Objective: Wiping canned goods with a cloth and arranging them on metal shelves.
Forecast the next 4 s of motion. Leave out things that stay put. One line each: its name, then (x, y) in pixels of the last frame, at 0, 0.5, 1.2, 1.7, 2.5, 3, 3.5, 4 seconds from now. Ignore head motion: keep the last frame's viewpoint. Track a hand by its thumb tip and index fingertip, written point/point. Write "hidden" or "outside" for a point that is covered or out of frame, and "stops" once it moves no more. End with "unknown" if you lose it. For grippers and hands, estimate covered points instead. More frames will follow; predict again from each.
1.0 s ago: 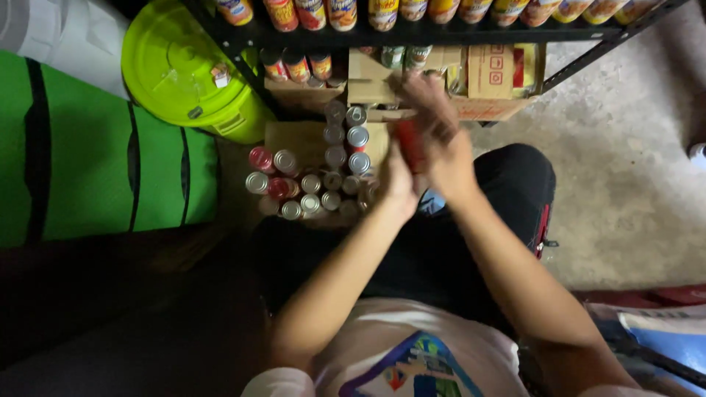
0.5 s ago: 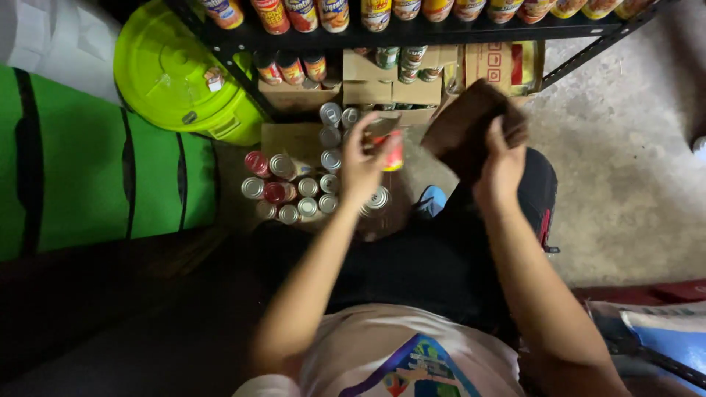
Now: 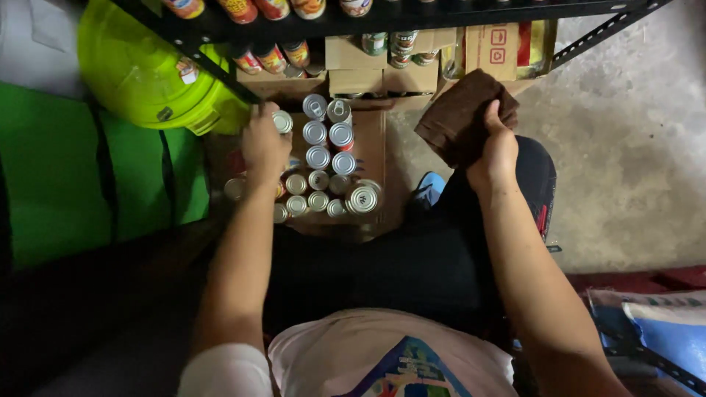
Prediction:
red-labeled can: (280, 124) (295, 139) stops
brown cloth: (461, 119) (459, 120) (454, 119) (379, 119) (348, 133) (371, 112) (416, 82) (423, 129)
white-labeled mackerel can: (314, 108) (314, 108) (306, 102) (381, 65) (367, 72) (376, 87) (387, 104) (326, 90)
left hand: (291, 134)/(274, 109) (285, 110)/(289, 96) (280, 79)/(296, 79) (352, 99)/(389, 87) (344, 95)/(370, 73) (335, 88)/(384, 65) (348, 84)/(396, 69) (270, 85)/(315, 60)
right hand: (495, 102)/(483, 92) (493, 102)/(474, 97) (488, 101)/(477, 91) (382, 148)/(370, 96) (349, 170)/(326, 111) (356, 147)/(343, 85) (370, 132)/(376, 56) (433, 122)/(438, 91)

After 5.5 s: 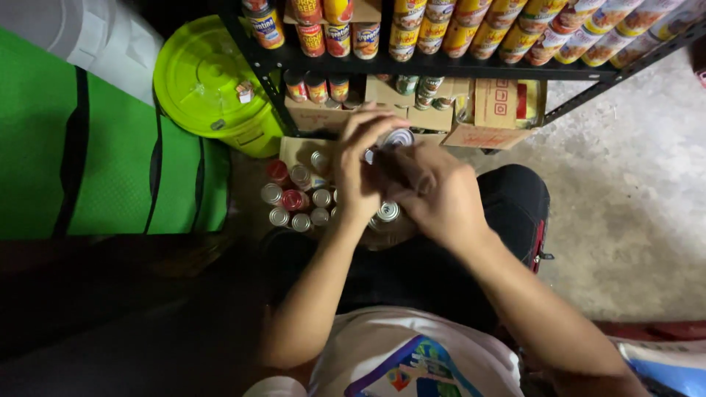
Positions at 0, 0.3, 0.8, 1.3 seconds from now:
brown cloth: (399, 172) (406, 164) (505, 127) outside
white-labeled mackerel can: (377, 152) (378, 154) (428, 105) outside
left hand: (396, 147)/(401, 119) (393, 149)/(399, 119) (445, 123)/(434, 99) outside
right hand: (399, 165)/(400, 146) (403, 161)/(405, 147) (493, 118)/(496, 91) outside

